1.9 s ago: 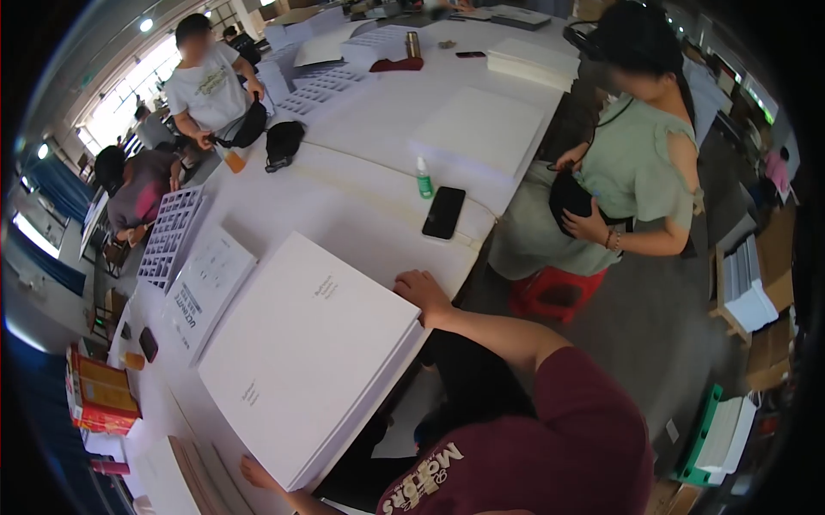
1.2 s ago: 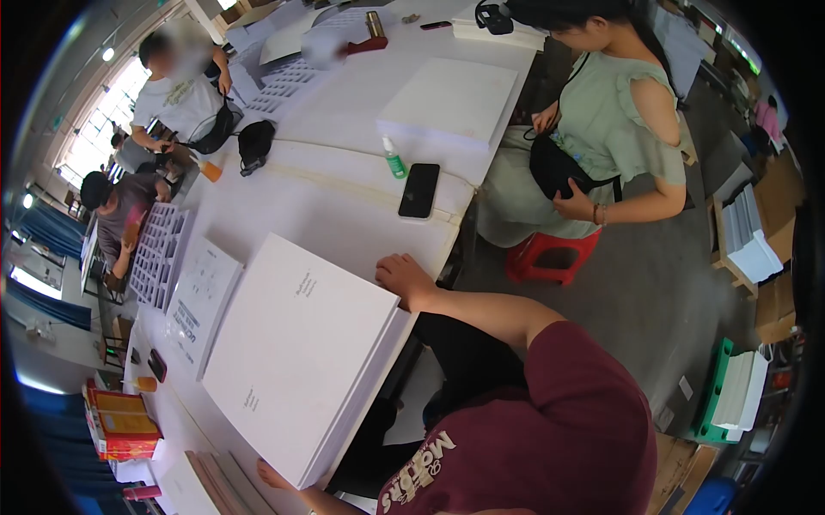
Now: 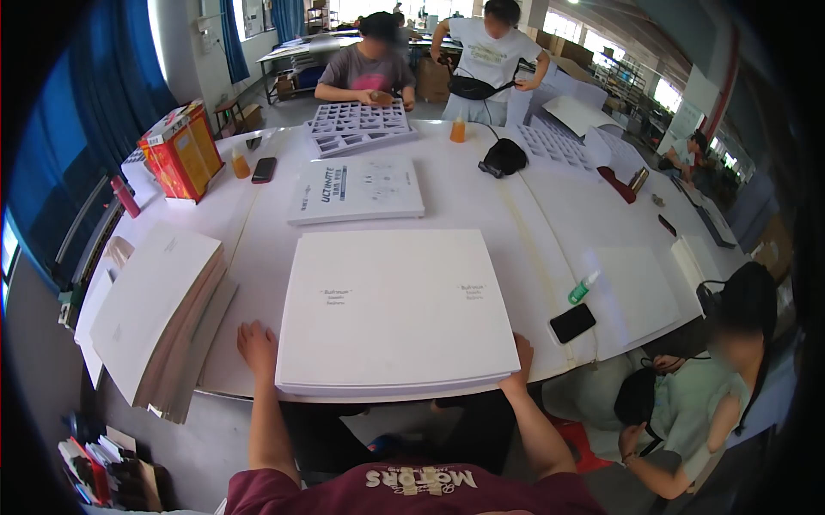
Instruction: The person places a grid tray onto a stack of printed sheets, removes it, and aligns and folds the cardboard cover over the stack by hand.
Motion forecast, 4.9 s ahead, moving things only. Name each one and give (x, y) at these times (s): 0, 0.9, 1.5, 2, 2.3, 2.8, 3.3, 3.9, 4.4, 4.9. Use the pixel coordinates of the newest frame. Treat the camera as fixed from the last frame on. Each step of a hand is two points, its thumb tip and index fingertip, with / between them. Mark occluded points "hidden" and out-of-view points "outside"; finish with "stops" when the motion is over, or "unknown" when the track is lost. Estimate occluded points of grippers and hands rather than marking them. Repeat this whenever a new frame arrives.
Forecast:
left hand: (267, 333)/(255, 323) (267, 332)/(255, 323) (266, 331)/(255, 323) (267, 332)/(255, 323) (267, 332)/(255, 324) (263, 328)/(254, 317) (258, 370)/(276, 355) (273, 379)/(269, 361) (268, 380)/(275, 371) (255, 327)/(235, 319)
right hand: (494, 348)/(505, 336) (500, 345)/(505, 339) (498, 346)/(505, 337) (499, 344)/(509, 338) (501, 344)/(510, 337) (506, 341)/(510, 335) (534, 354)/(510, 340) (505, 357)/(508, 345) (509, 356)/(502, 345) (500, 324)/(516, 306)

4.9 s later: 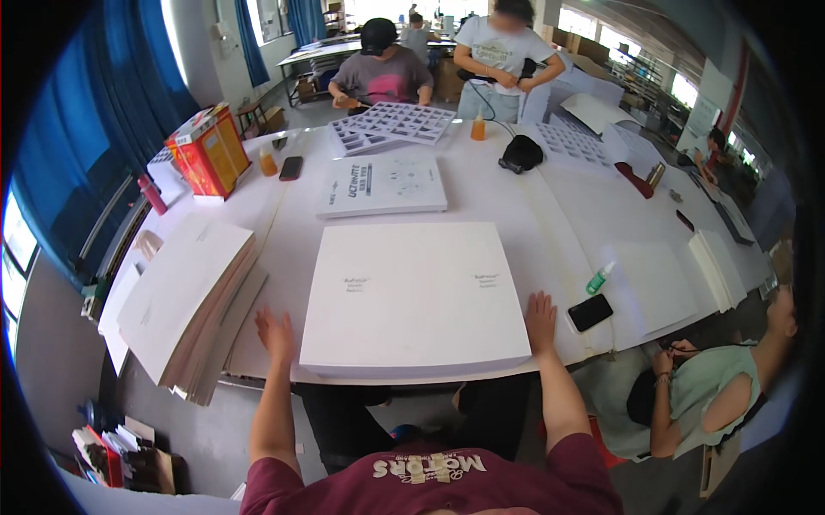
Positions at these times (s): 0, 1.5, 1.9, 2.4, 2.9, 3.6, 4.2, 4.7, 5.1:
white foam grid tray: (402, 122) (402, 122) (402, 122) (402, 122) (402, 122) (400, 193) (411, 289) stops
left hand: (284, 313)/(264, 306) (298, 321)/(284, 311) (303, 226)/(298, 217) (364, 221)/(368, 204) (358, 216)/(359, 213) (344, 272)/(343, 253) (326, 377)/(291, 342) (323, 368)/(300, 342) (320, 366)/(300, 352)
right hand: (520, 312)/(535, 295) (523, 314)/(532, 299) (524, 313)/(532, 298) (522, 312)/(532, 297) (521, 310)/(532, 296) (522, 312)/(534, 300) (558, 350)/(543, 331) (523, 362)/(533, 342) (522, 358)/(531, 344)

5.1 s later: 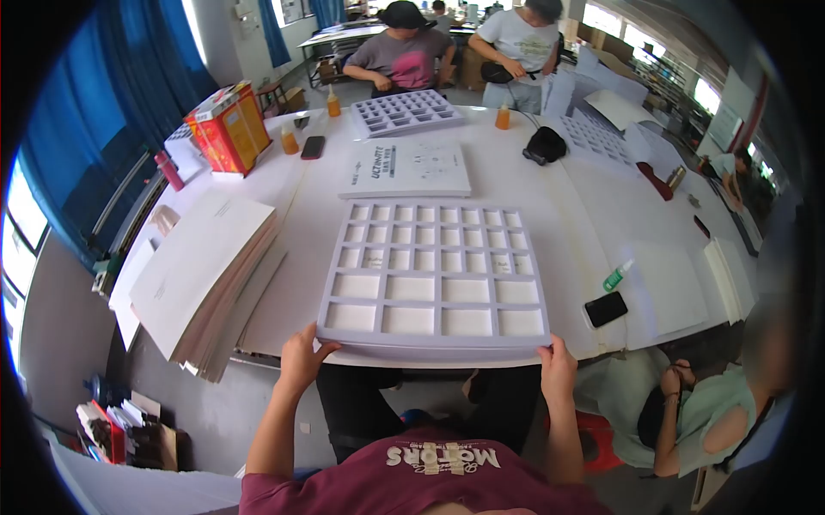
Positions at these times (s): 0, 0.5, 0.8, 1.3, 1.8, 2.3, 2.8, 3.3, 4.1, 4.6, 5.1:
white printed cardboard sheet: (196, 261) (196, 261) (196, 261) (197, 257) (197, 259) (198, 257) (197, 259) (199, 258) (204, 261) (210, 264) (251, 197)
left hand: (339, 345)/(319, 330) (291, 326)/(281, 310) (197, 302)/(177, 296) (191, 314)/(192, 313) (193, 312)/(193, 315) (194, 311)/(194, 314) (194, 310)/(192, 311) (196, 313)/(195, 302) (220, 320)/(204, 323) (186, 350)/(192, 349) (222, 333)/(221, 321)
right hand: (540, 348)/(550, 334) (565, 334)/(562, 337) (560, 325)/(558, 328) (551, 334)/(553, 332) (550, 336)/(552, 334) (549, 336)/(551, 333) (549, 337)/(550, 334) (546, 343)/(550, 333) (543, 337)/(549, 331) (550, 338)/(551, 335) (599, 306)/(597, 302)

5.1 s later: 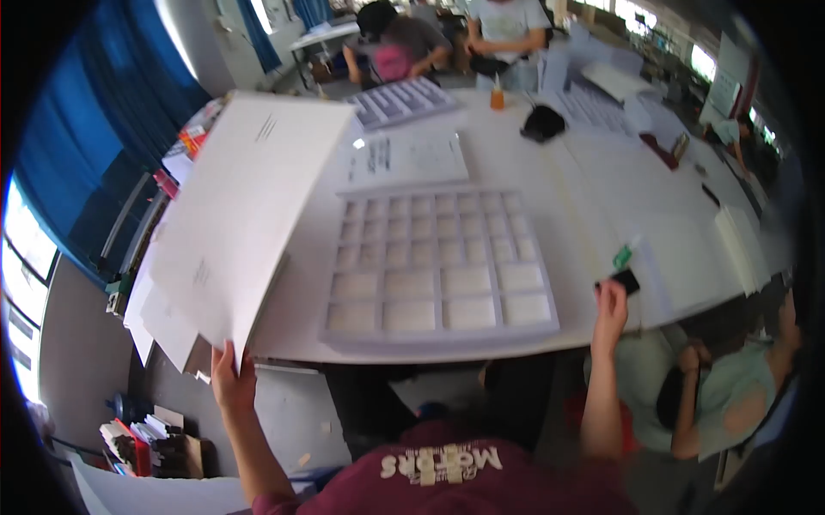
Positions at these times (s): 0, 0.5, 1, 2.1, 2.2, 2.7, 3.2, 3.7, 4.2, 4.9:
white printed cardboard sheet: (245, 206) (435, 244) (448, 248) (440, 248) (439, 248) (434, 254) (428, 261) (422, 268) (421, 266) (410, 275)
left hand: (225, 341)/(223, 330) (316, 299)/(325, 294) (321, 296)/(327, 290) (324, 292)/(330, 287) (323, 293)/(330, 287) (325, 298)/(332, 294) (325, 300)/(330, 297) (325, 300)/(326, 295) (327, 300)/(325, 294) (322, 303)/(324, 286)
right hand: (607, 287)/(605, 282) (562, 289)/(563, 274) (556, 318)/(556, 301) (537, 334)/(545, 307) (511, 354)/(524, 320) (502, 361)/(511, 326) (456, 371)/(456, 336) (431, 373)/(421, 338) (434, 369)/(418, 337) unknown

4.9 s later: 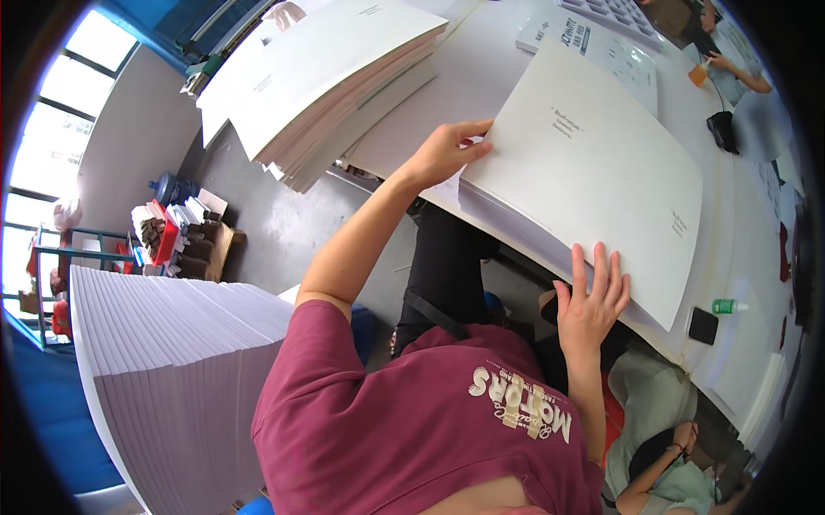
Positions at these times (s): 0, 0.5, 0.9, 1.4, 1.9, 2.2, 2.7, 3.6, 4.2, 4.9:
white printed cardboard sheet: (606, 180) (606, 175) (631, 183) (641, 195) (641, 192) (637, 191) (636, 193) (630, 188) (625, 186) (609, 180)

